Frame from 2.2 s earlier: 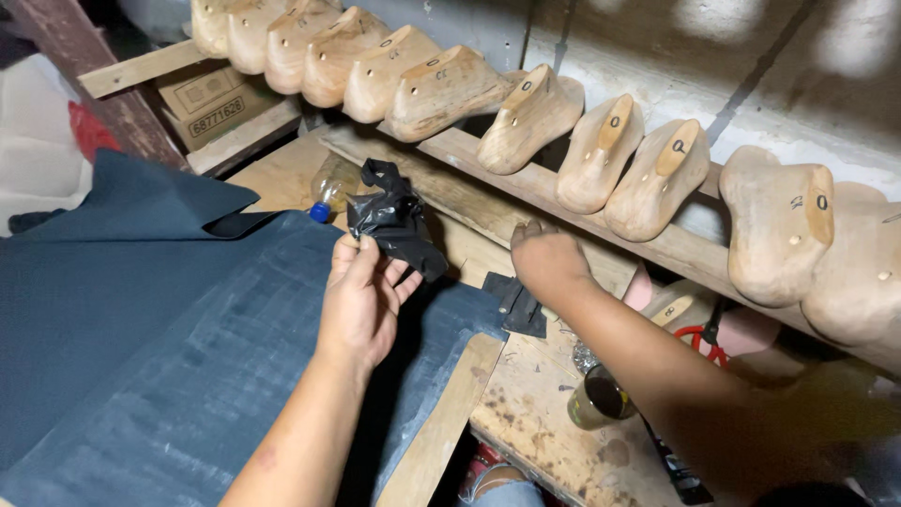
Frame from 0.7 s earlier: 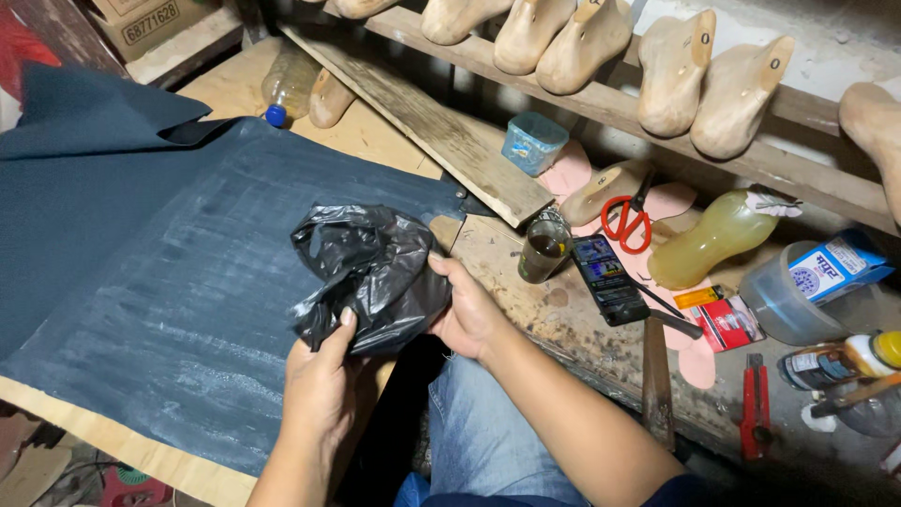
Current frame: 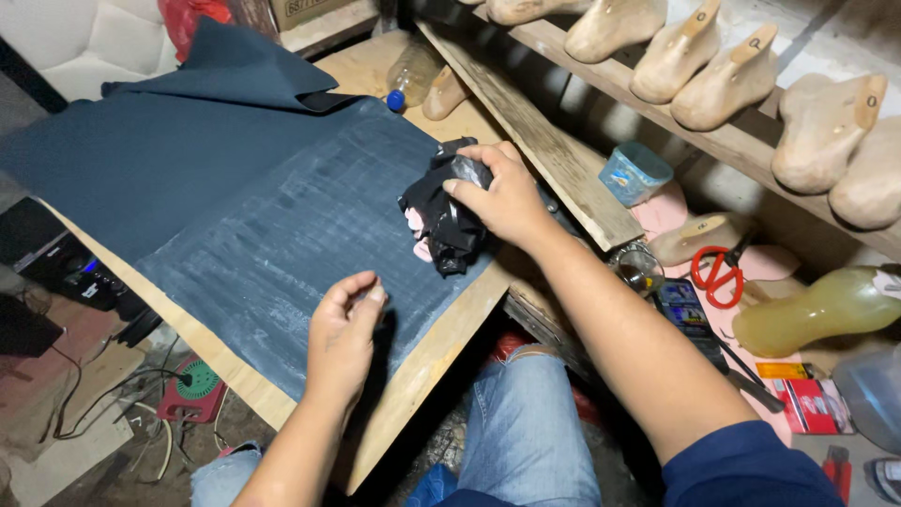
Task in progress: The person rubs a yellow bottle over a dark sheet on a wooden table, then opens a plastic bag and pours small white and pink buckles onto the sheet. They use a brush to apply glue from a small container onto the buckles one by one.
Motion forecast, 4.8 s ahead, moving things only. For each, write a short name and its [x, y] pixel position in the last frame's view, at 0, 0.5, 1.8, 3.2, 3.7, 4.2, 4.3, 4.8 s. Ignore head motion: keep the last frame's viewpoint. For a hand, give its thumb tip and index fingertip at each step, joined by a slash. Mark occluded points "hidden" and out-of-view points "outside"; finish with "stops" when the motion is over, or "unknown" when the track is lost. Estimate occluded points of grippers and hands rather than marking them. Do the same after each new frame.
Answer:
black plastic bag: [448, 208] [437, 217] [374, 224] [553, 162] [607, 171] stops
pile of white and pink buckles: [418, 234] [416, 270] [430, 246] stops
left hand: [380, 289]/[377, 275] [402, 192]/[402, 172] [342, 241]/[333, 212] [355, 331]/[345, 315] unknown
right hand: [454, 188]/[464, 157] [447, 181]/[435, 162] [422, 253]/[416, 227] [552, 204]/[569, 169] [661, 270]/[689, 243] outside outside outside

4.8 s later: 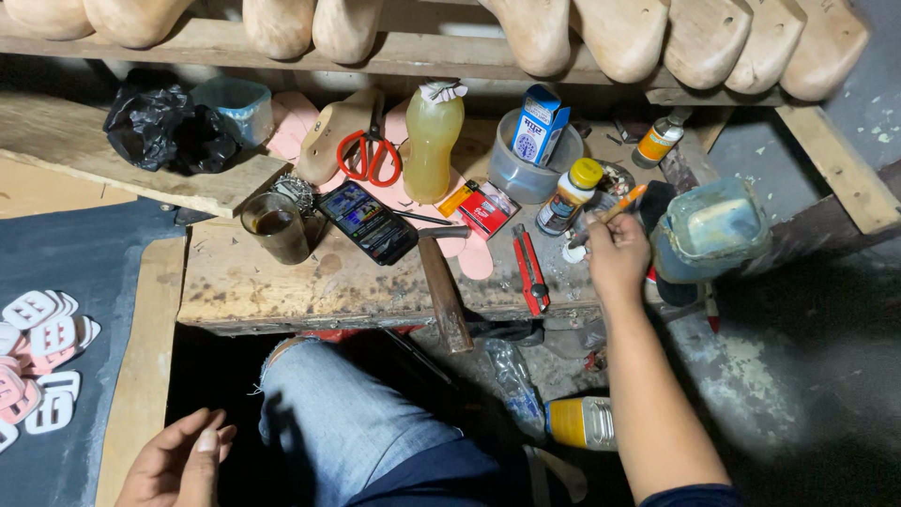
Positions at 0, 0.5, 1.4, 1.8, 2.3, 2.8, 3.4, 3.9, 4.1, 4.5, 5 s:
glue brush with orange-tipped handle: [608, 214] [642, 231] [350, 381] [343, 375] [336, 358] [345, 350] [359, 349] [303, 356] [376, 355] [299, 372] [428, 350]
left hand: [207, 435]/[202, 418] [211, 459]/[204, 436] [358, 393]/[365, 391] [366, 413]/[356, 404] [338, 398]/[337, 373] [357, 386]/[347, 374] [360, 387]/[353, 378] [315, 382]/[315, 377] [369, 375]/[369, 375] [306, 385]/[305, 379] [313, 406]/[308, 386]
right hand: [590, 218]/[596, 223] [628, 229]/[635, 223] [362, 397]/[345, 358] [360, 439]/[352, 355] [351, 364]/[344, 366] [352, 355]/[353, 362] [360, 349]/[360, 359] [310, 354]/[318, 365] [381, 344]/[386, 360] [309, 361]/[313, 367] [422, 352]/[432, 353]

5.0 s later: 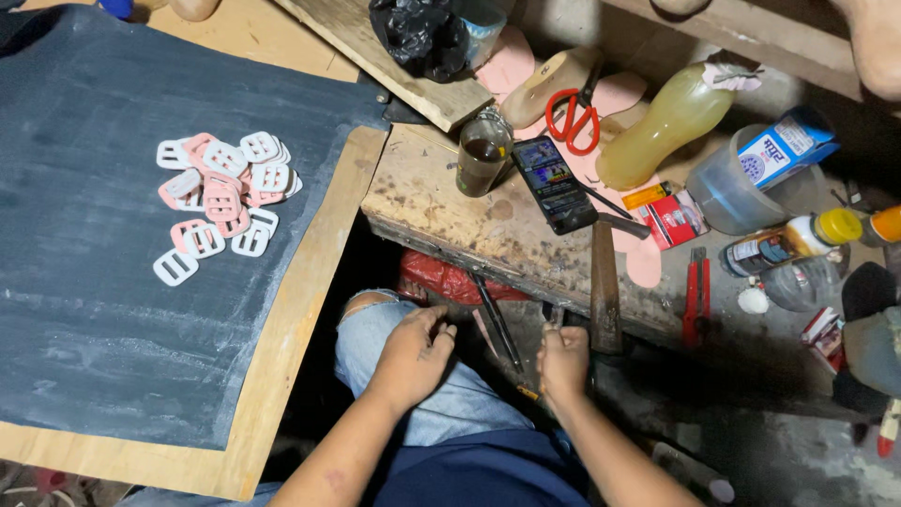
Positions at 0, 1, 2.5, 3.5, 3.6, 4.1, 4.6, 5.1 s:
glue brush with orange-tipped handle: [552, 324] [525, 348] [489, 329] [477, 348] [458, 341] [436, 343] [437, 332] [475, 356]
square blue glue container: [876, 355] [876, 355] [876, 355] [876, 355] [876, 355] outside outside [632, 289]
translucent glue-stained container lid: outside outside outside outside outside outside outside [650, 282]
left hand: [450, 328]/[446, 308] [452, 326]/[448, 303] [481, 361]/[475, 369] [466, 339]/[490, 340] [457, 334]/[477, 332] [438, 334]/[454, 333] [441, 339]/[456, 339] [487, 321]/[521, 334]
right hand: [539, 323]/[547, 328] [529, 322]/[524, 325] [492, 321]/[492, 316] [506, 368]/[509, 339] [563, 361]/[575, 334] outside [892, 355]/outside [622, 369]/[709, 307]

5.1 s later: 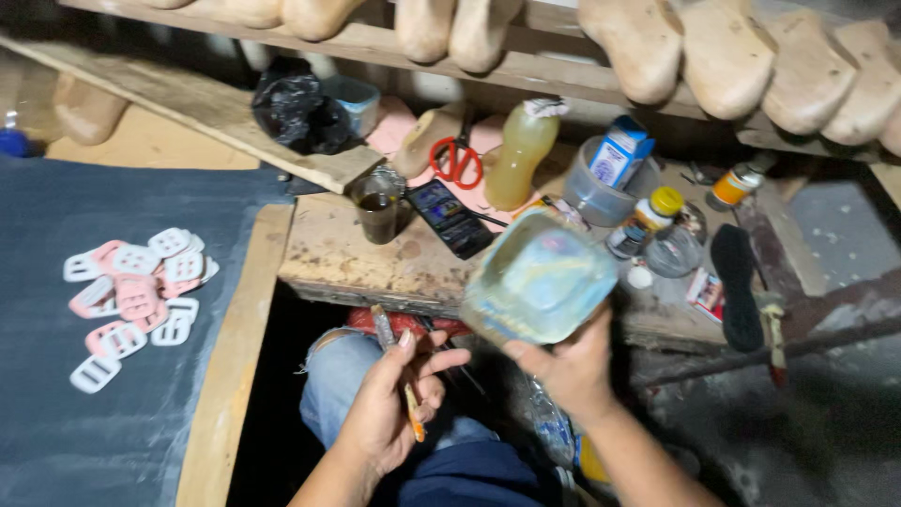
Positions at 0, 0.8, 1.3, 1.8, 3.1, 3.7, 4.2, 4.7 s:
glue brush with orange-tipped handle: [398, 372] [224, 442] [205, 457] [231, 453] outside [114, 483] [248, 297] [209, 292]
square blue glue container: [538, 286] [236, 362] [207, 383] [221, 378] [128, 379] [146, 365] stops
translucent glue-stained container lid: [546, 275] [208, 355] [289, 311] [553, 229] [491, 258] stops
small white slotted buckle: [94, 372] [94, 372] [94, 372] [94, 372] [94, 372] [94, 372] [94, 372] [78, 359]
left hand: [400, 337]/[438, 343] [168, 410]/[239, 380] [146, 426]/[210, 386] [157, 412]/[245, 362] outside/[76, 495] [80, 478]/[113, 467] [39, 377]/[33, 352] [57, 374]/[50, 363]
right hand: [518, 346]/[572, 277] [266, 416]/[263, 284] [325, 372]/[335, 256] [557, 248]/[587, 220] [166, 423]/[144, 308] [204, 456]/[143, 413] [253, 312]/[248, 294] [216, 284]/[204, 290]

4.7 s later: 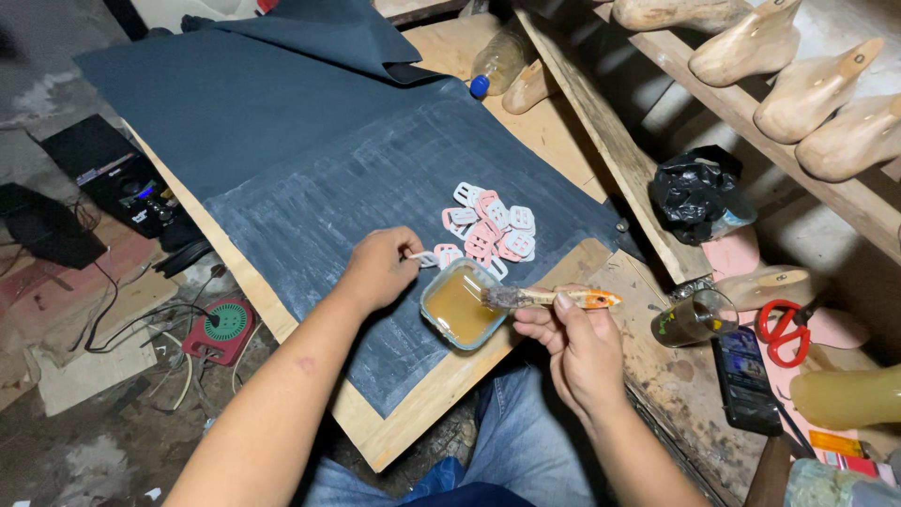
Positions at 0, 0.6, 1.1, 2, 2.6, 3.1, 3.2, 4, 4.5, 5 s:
glue brush with orange-tipped handle: [552, 299] [474, 303] [472, 312] [527, 347] [512, 350] [500, 368] [511, 363] [536, 369] [530, 359] [538, 354]
small white slotted buckle: [424, 259] [382, 344] [405, 336] [442, 337] [450, 328] [442, 327] [439, 327] [359, 343] [378, 389] [373, 351]
left hand: [414, 262]/[416, 253] [363, 357]/[364, 340] [383, 351]/[386, 335] [429, 346]/[420, 323] [437, 346]/[424, 322] [425, 338]/[410, 316] [423, 339]/[409, 318] [344, 365]/[339, 342] [373, 425]/[375, 399] [345, 353]/[351, 335]
right hand: [563, 299]/[549, 294] [462, 320]/[468, 303] [466, 318]/[469, 299] [512, 355]/[512, 336] [500, 360]/[500, 338] [491, 377]/[488, 359] [498, 372]/[497, 354] [520, 377]/[523, 356] [518, 366]/[520, 344] [526, 358]/[528, 340]

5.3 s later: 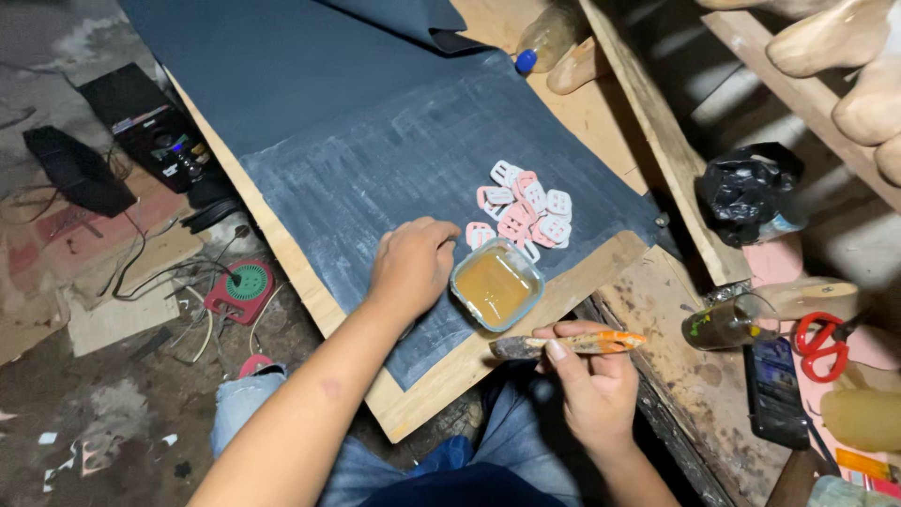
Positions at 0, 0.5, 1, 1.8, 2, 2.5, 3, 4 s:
glue brush with orange-tipped handle: [567, 344] [574, 347] [544, 330] [482, 275] [476, 285] [500, 253] [519, 259] [546, 277]
small white slotted buckle: [480, 235] [471, 223] [416, 232] [430, 250] [432, 247] [423, 258] [407, 252] [383, 222]
small white slotted buckle: hidden [473, 225] [419, 232] [434, 247] [435, 244] [430, 247] [432, 245] [442, 236]
left hand: [449, 246]/[456, 234] [466, 224]/[461, 216] [404, 233]/[404, 234] [425, 265]/[427, 256] [418, 259]/[422, 254] [412, 268]/[413, 262] [394, 254]/[396, 247] [427, 245]/[430, 235]
right hand: [560, 349]/[563, 329] [567, 351]/[569, 330] [534, 338]/[537, 317] [476, 285]/[476, 262] [476, 299]/[469, 274] [485, 266]/[489, 248] [507, 267]/[516, 249] [537, 289]/[543, 266]

